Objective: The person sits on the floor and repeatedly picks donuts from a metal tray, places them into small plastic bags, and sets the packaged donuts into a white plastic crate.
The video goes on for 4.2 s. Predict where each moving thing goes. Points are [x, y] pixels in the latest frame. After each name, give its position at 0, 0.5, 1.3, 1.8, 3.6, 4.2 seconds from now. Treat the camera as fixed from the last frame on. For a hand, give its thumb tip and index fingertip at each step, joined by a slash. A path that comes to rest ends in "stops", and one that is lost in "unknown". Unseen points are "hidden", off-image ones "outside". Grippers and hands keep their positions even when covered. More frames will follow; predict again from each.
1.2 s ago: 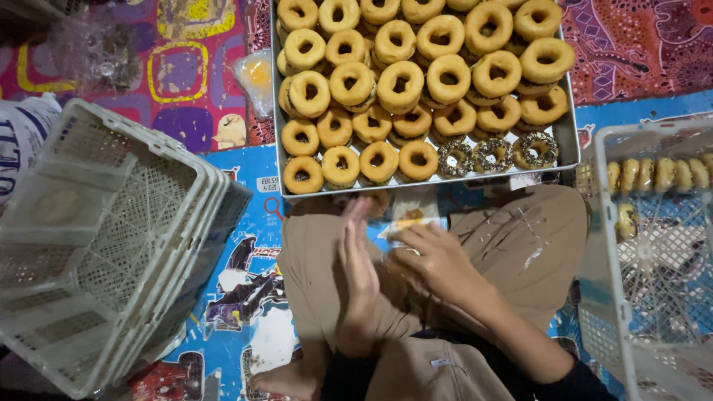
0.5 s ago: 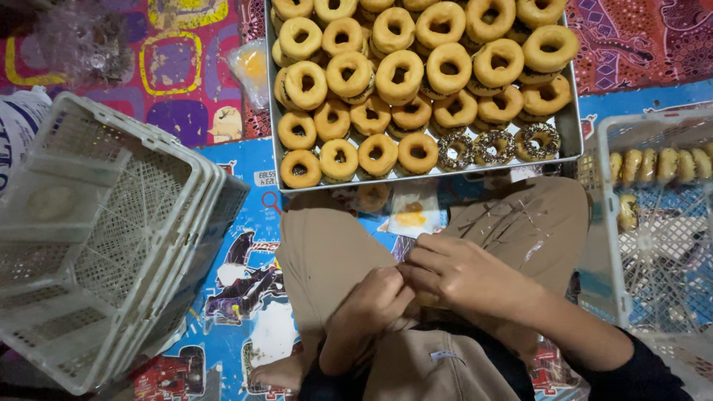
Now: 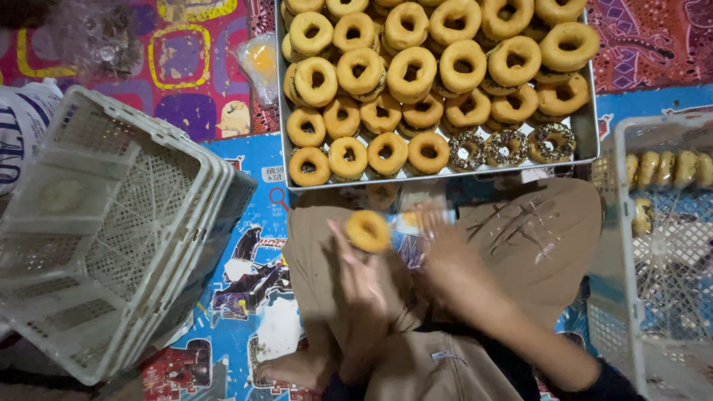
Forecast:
ring donut with chocolate sprinkles: [368, 231] [387, 270] [350, 242] [379, 216] hidden hidden
small clear plastic bag with yellow logo: [423, 221] [388, 284] [351, 251] [379, 218] hidden hidden
left hand: [356, 258]/[338, 225] [366, 244]/[370, 251] [334, 252]/[332, 249] [366, 210]/[358, 213] [413, 231]/[395, 217] [409, 212]/[390, 210]
right hand: [434, 251]/[426, 211] [397, 274]/[390, 246] [372, 246]/[370, 247] [391, 213]/[394, 214] [515, 221]/[519, 214] [426, 205]/[429, 205]

